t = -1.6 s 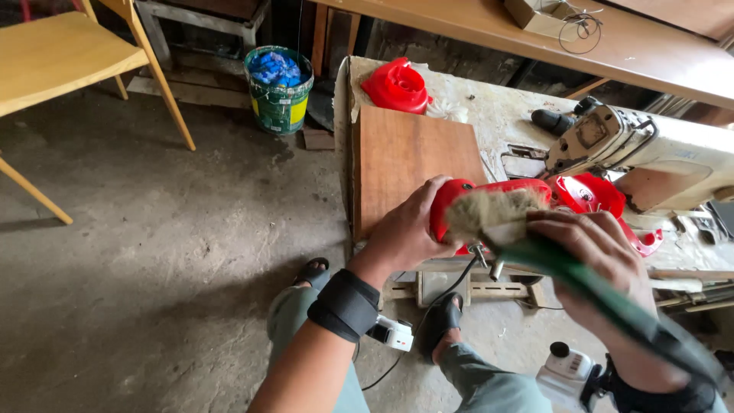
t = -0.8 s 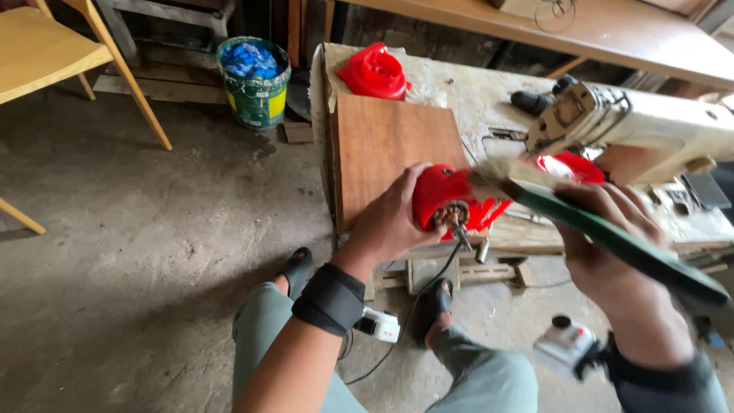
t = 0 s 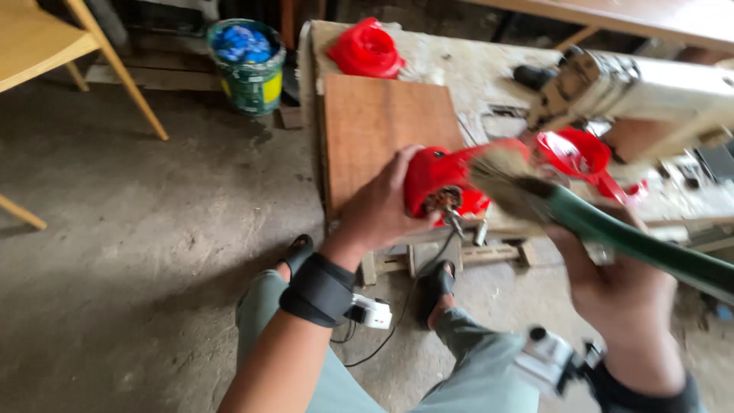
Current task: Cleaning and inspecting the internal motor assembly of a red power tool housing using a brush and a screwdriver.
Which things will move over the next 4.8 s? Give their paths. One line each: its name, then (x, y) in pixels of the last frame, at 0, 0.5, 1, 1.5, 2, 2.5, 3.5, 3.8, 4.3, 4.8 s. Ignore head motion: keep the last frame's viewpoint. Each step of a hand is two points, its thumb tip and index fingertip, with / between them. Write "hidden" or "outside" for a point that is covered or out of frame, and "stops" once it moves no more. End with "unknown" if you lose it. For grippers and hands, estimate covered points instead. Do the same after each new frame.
red power tool motor housing: (447, 181) (452, 183) (451, 187) (447, 186) (448, 186) (464, 187) (450, 177) (449, 186) (452, 198) (451, 193)
green-handled paintbrush: (579, 216) (548, 232) (537, 235) (526, 236) (547, 256) (534, 277) (548, 306) (584, 293) (489, 107) (383, 80)
left hand: (438, 216)/(419, 146) (441, 223)/(427, 148) (442, 223)/(428, 151) (442, 223)/(426, 150) (442, 221)/(426, 152) (443, 231)/(433, 154) (442, 204)/(414, 150) (437, 211)/(414, 156) (441, 227)/(419, 159) (447, 217)/(418, 155)
right hand: (555, 231)/(570, 215) (520, 242)/(534, 229) (507, 239)/(520, 228) (498, 241)/(515, 225) (519, 251)/(539, 235) (502, 278)/(514, 265) (530, 304)/(551, 286) (576, 284)/(585, 268) (522, 111)/(521, 97) (513, 148)/(516, 127)

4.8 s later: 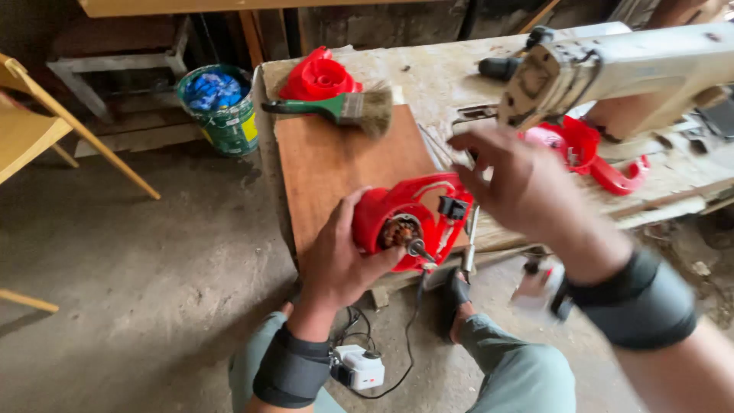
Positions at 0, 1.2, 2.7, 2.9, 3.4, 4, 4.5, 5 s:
red power tool motor housing: (407, 223) (423, 227) (391, 199) (388, 205) (394, 206) (399, 208) (391, 199) (393, 199)
small metal screw: hidden hidden hidden hidden hidden (481, 259) (456, 243) (427, 225)
left hand: (405, 250)/(368, 188) (401, 249)/(376, 204) (379, 217)/(342, 169) (377, 224)/(340, 173) (371, 228)/(352, 172) (374, 233)/(354, 175) (371, 213)/(346, 170) (368, 209)/(346, 172)
right hand: (457, 168)/(455, 145) (437, 320)/(448, 279) (558, 165)/(568, 159) (557, 163)/(569, 161) (561, 169)/(563, 159) (492, 264)/(493, 253) (439, 236)/(433, 229) (431, 229)/(430, 217)

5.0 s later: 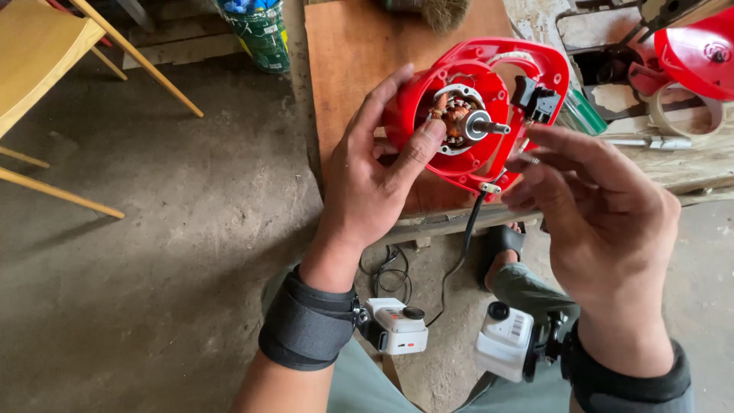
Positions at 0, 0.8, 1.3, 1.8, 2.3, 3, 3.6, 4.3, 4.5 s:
red power tool motor housing: (476, 115) (469, 113) (468, 108) (470, 109) (477, 111) (498, 118) (507, 116) (495, 115) (494, 115)
small metal screw: (526, 158) hidden hidden hidden hidden hidden (467, 173) hidden hidden
left hand: (436, 128)/(408, 70) (424, 129)/(403, 70) (427, 131)/(404, 73) (433, 136)/(405, 70) (440, 126)/(410, 63) (447, 140)/(430, 68) stops
right hand: (533, 164)/(534, 146) (484, 147)/(493, 86) (451, 160)/(475, 92) (451, 162)/(478, 96) (497, 165)/(524, 106) (532, 216)/(508, 191) (481, 196)/(483, 183) (460, 184)/(465, 164) (455, 174)/(476, 163)

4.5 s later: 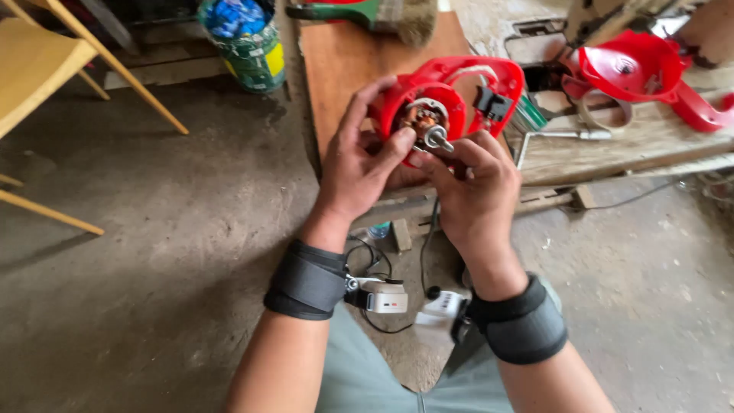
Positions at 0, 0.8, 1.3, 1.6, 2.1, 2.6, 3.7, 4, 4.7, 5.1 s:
red power tool motor housing: (444, 112) (441, 111) (443, 110) (444, 113) (445, 110) (447, 121) (391, 137) (323, 156) (323, 169) (342, 196)
small screwdriver with clear red handle: hidden hidden hidden hidden hidden hidden (716, 47) (716, 47) (716, 47) (710, 73)
left hand: (408, 132)/(393, 79) (404, 131)/(386, 79) (404, 134)/(385, 84) (404, 136)/(387, 86) (405, 132)/(387, 81) (415, 145)/(390, 93) (365, 157)/(345, 107) (299, 175)/(272, 120) (290, 187)/(279, 140) (274, 159)/(281, 149)
right hand: (419, 160)/(434, 151) (412, 163)/(433, 153) (416, 164)/(430, 158) (416, 158)/(439, 153) (418, 151)/(440, 144) (426, 167)/(445, 162) (438, 201)/(450, 172) (436, 221)/(435, 187) (669, 133)/(666, 120) (663, 74)/(658, 69)

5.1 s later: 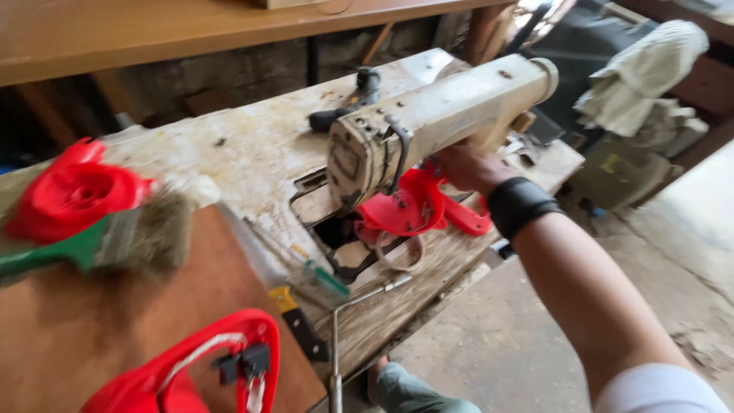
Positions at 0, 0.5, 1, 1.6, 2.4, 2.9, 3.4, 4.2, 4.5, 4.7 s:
red power tool motor housing: (195, 373) (213, 358) (245, 332) (211, 372) (207, 362) (214, 367) (221, 380) (224, 360) (224, 368) (219, 367)
small screwdriver with clear red handle: (463, 193) (469, 234) (477, 285) outside outside outside outside outside outside outside
right hand: (441, 166)/(436, 160) (418, 154)/(416, 145) (472, 281)/(466, 263) outside outside outside outside outside outside outside

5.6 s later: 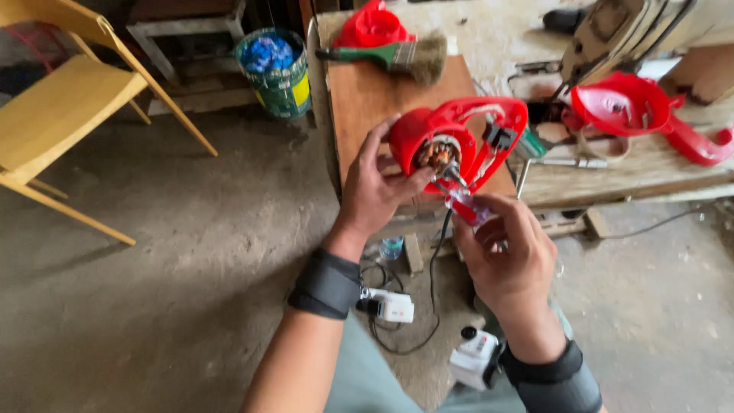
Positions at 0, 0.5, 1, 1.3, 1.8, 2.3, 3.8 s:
red power tool motor housing: (453, 143) (450, 145) (452, 147) (459, 149) (465, 146) (448, 167) (448, 161)
small screwdriver with clear red handle: (463, 206) (455, 208) (453, 217) (462, 219) (456, 233) (446, 233) (434, 239)
left hand: (427, 172)/(396, 116) (427, 177)/(399, 123) (433, 181)/(395, 127) (440, 189)/(402, 129) (440, 192)/(411, 117) (425, 206)/(408, 136) (422, 202)/(411, 135)
right hand: (459, 219)/(477, 201) (446, 216)/(467, 208) (443, 223)/(458, 198) (459, 225)/(467, 211) (444, 234)/(467, 227) (442, 235)/(449, 234) (431, 245)/(438, 237)

